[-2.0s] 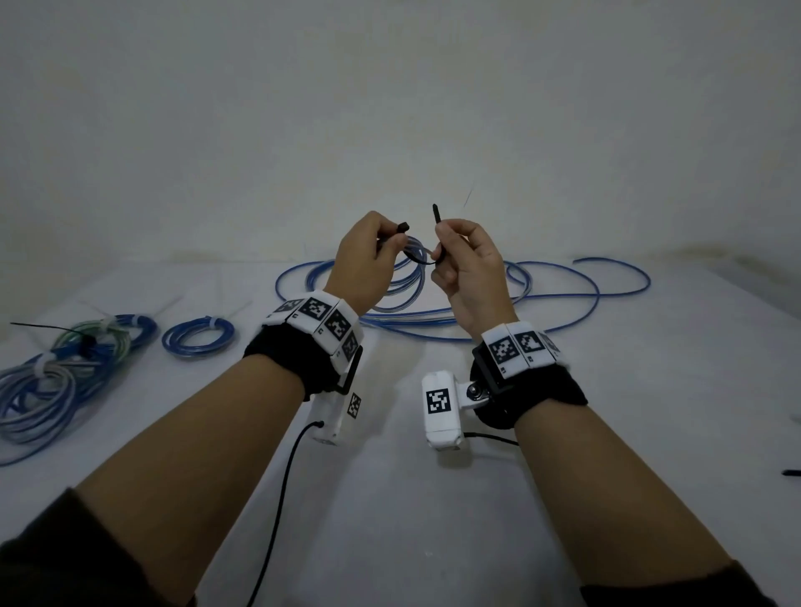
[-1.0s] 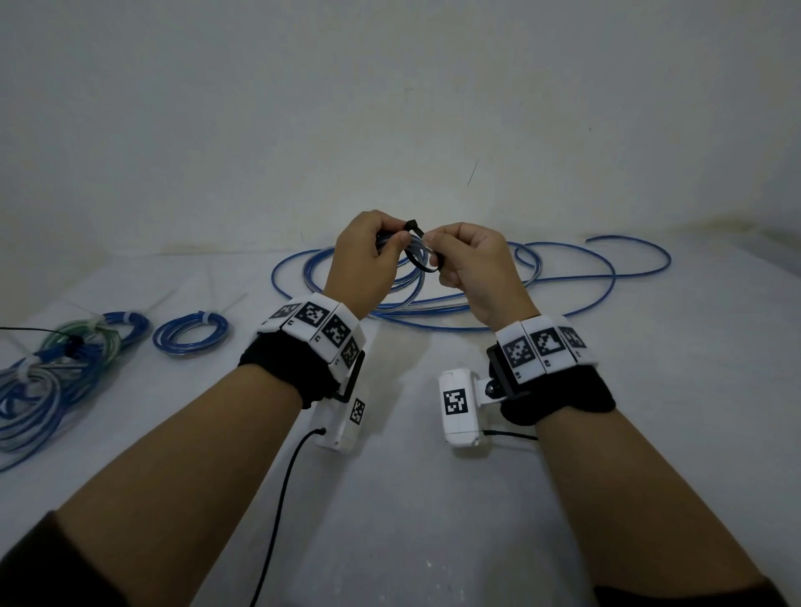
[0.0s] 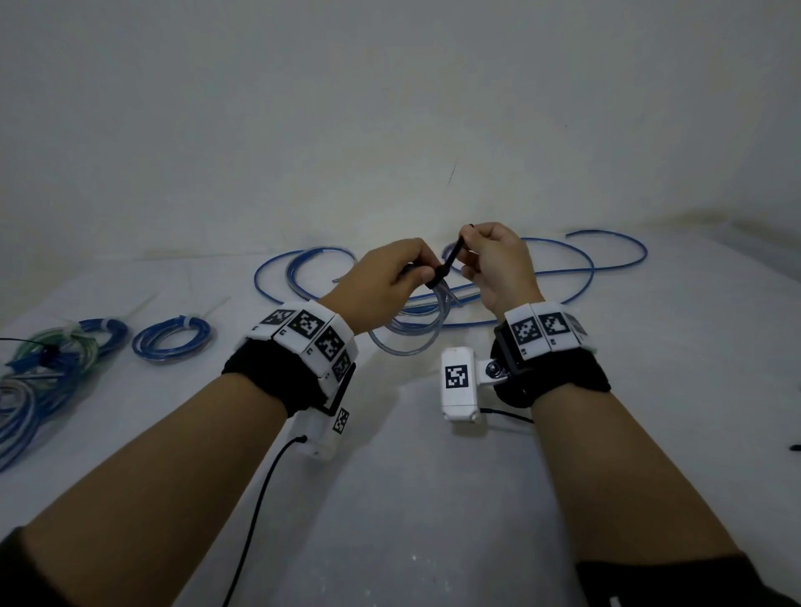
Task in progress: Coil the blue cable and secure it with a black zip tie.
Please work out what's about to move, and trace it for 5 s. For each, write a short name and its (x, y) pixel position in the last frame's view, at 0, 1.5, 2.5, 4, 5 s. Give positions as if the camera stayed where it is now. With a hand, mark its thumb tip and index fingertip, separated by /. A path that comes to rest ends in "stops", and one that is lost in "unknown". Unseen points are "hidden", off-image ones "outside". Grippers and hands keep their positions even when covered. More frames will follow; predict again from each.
blue cable: (411, 318) (328, 273) (122, 357) (134, 352) (134, 352)
black zip tie: (448, 262) (296, 194) (121, 292) (162, 295) (162, 295)
blue cable: (463, 325) (463, 325) (463, 325) (373, 186) (347, 151)
left hand: (428, 266)/(437, 269) (307, 212)/(325, 217) (124, 316)/(123, 318) (351, 237)/(346, 215) (324, 207)/(351, 210)
right hand: (464, 229)/(466, 235) (334, 220)/(337, 236) (152, 337)/(148, 334) (421, 217)/(427, 215) (451, 210)/(445, 212)

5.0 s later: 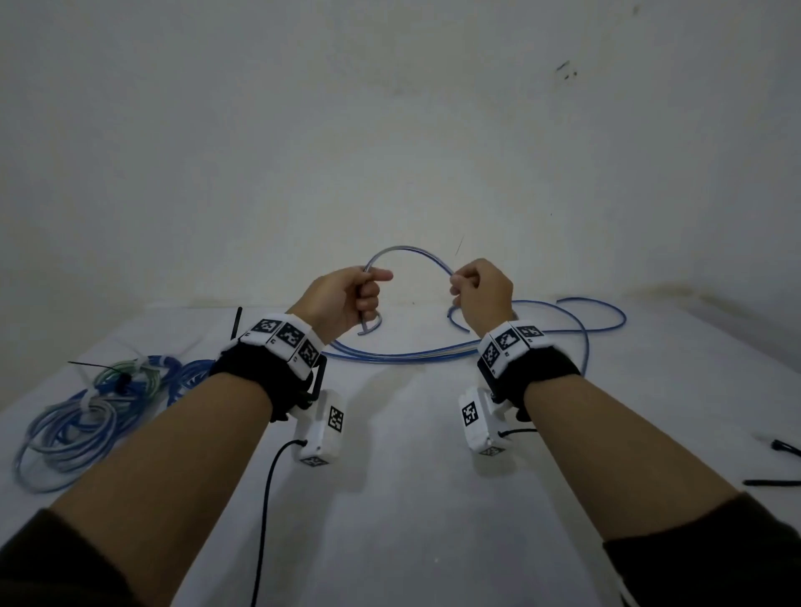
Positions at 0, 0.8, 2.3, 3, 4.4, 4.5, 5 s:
blue cable: (411, 249) (396, 319) (375, 264) (393, 289) (398, 275) (398, 276) (372, 312)
left hand: (367, 273)/(388, 277) (382, 300)/(386, 315) (384, 262)/(389, 266) (353, 272)/(353, 287) (376, 277)/(367, 307) (373, 277)/(362, 309) (368, 275)/(353, 303)
right hand: (461, 278)/(457, 280) (405, 312)/(418, 308) (408, 301)/(398, 307) (439, 289)/(451, 294) (452, 290)/(446, 300) (454, 289)/(445, 305) (458, 290)/(462, 281)

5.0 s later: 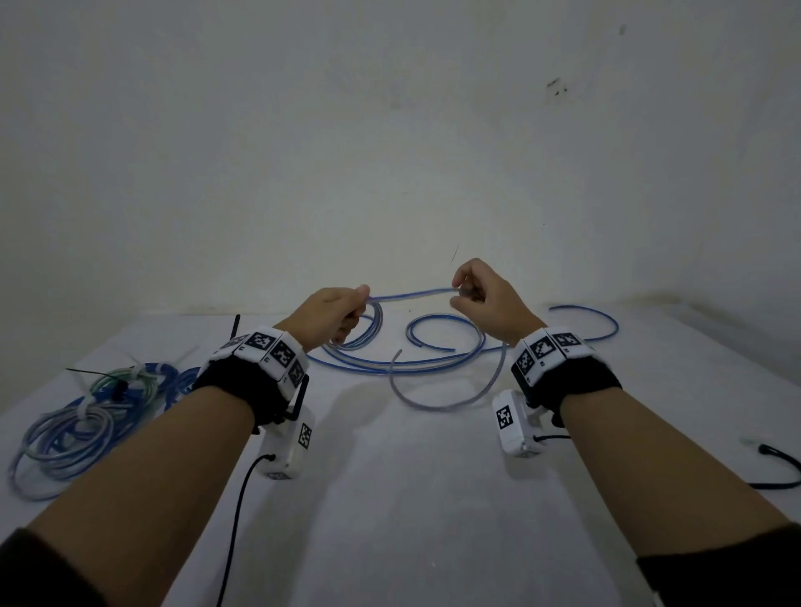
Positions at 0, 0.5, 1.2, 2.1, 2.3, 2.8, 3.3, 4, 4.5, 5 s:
blue cable: (370, 319) (350, 276) (369, 278) (372, 312) (376, 308) (354, 278) (378, 283) (429, 330) (567, 343) (684, 391)
left hand: (367, 283)/(352, 311) (327, 257)/(334, 266) (377, 283)/(378, 293) (366, 272)/(360, 301) (357, 262)/(358, 290) (342, 255)/(349, 263) (395, 281)/(392, 283) (420, 278)/(428, 304) (552, 297)/(555, 310) (682, 341)/(672, 354)
right hand: (454, 298)/(458, 289) (475, 314)/(473, 319) (419, 330)/(420, 322) (439, 317)/(435, 319) (440, 323)/(438, 317) (420, 350)/(401, 345) (379, 328)/(375, 333) (435, 293)/(419, 281) (581, 304)/(576, 295) (760, 427)/(754, 429)

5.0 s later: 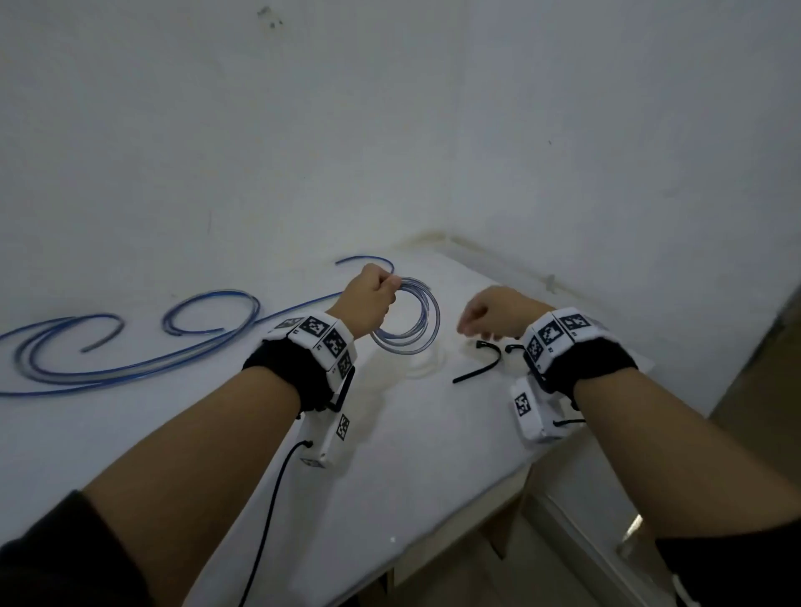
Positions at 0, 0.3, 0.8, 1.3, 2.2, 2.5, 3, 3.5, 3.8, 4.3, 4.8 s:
blue cable: (405, 317) (414, 323) (333, 299) (183, 306) (116, 307) (121, 312) (109, 320) (113, 320) (113, 317) (113, 334) (113, 338)
black zip tie: (492, 363) (472, 374) (392, 275) (202, 269) (141, 288) (135, 301) (127, 305) (131, 305) (113, 281) (133, 285) (126, 268)
left hand: (396, 273)/(392, 287) (404, 280)/(400, 282) (314, 259)/(308, 262) (158, 261)/(156, 267) (108, 269)/(95, 254) (106, 274)/(101, 267) (97, 277)/(91, 272) (104, 281)/(102, 280) (101, 285)/(102, 282) (103, 292)/(117, 286) (98, 288)/(114, 289)
right hand: (465, 330)/(463, 333) (490, 374)/(482, 369) (393, 276)/(396, 275) (207, 270)/(205, 268) (153, 265)/(147, 274) (143, 274)/(149, 287) (130, 287)/(130, 292) (132, 284)/(128, 293) (126, 274)/(122, 271) (142, 256)/(137, 261) (127, 263)/(134, 270)

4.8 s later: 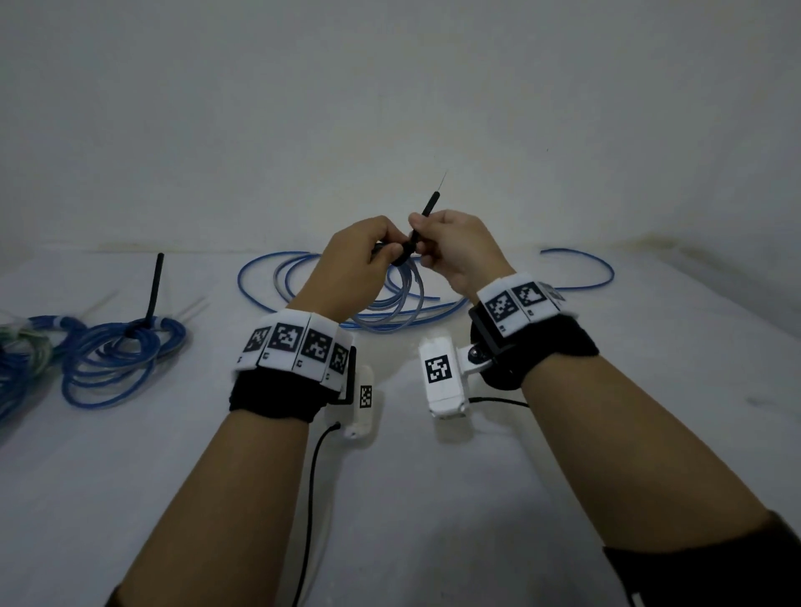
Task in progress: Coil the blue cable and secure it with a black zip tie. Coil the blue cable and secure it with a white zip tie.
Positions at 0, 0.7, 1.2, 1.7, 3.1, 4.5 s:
blue cable: (392, 293) (419, 300) (341, 263) (277, 271) (90, 354) (96, 362)
black zip tie: (419, 225) (433, 228) (296, 187) (236, 183) (102, 269) (117, 301)
left hand: (393, 241)/(403, 244) (411, 246)/(414, 251) (315, 223)/(314, 213) (265, 229)/(264, 215) (90, 315)/(87, 310) (335, 298)/(339, 288)
right hand: (412, 219)/(420, 228) (422, 217)/(433, 227) (364, 237)/(358, 220) (300, 229)/(295, 228) (119, 332)/(122, 323) (402, 317)/(397, 313)

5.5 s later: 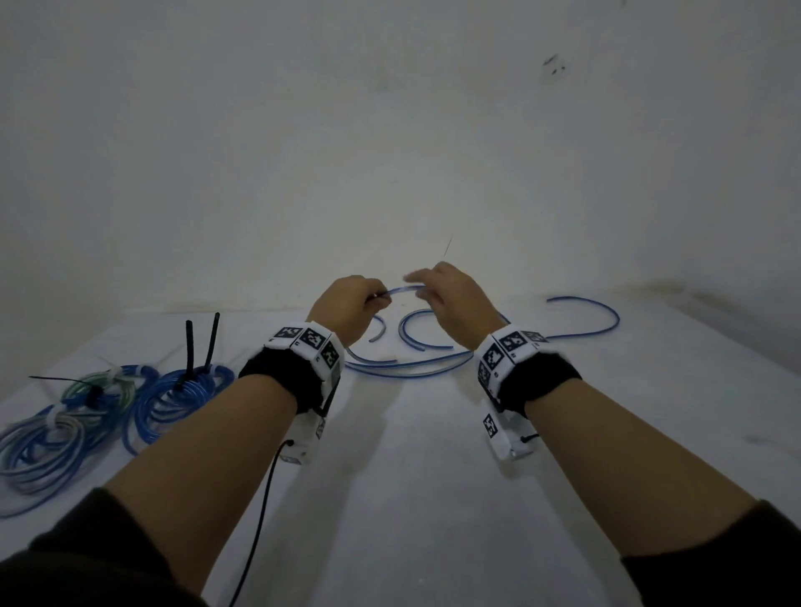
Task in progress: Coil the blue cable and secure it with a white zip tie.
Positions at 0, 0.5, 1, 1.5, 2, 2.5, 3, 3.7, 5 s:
blue cable: (400, 290) (418, 242) (387, 287) (377, 291) (407, 302) (399, 283) (387, 254) (364, 251) (355, 300)
left hand: (383, 296)/(384, 299) (374, 311)/(379, 322) (374, 255)/(389, 236) (379, 286)/(390, 292) (387, 294)/(386, 320) (372, 265)/(373, 296) (359, 247)/(360, 276) (323, 250)/(324, 271) (355, 286)/(353, 305)
right hand: (419, 286)/(408, 272) (480, 258)/(476, 259) (426, 302)/(421, 306) (399, 326)/(394, 321) (434, 292)/(429, 293) (463, 278)/(455, 278) (441, 259)/(423, 270) (454, 252)/(450, 253) (408, 305)/(414, 301)

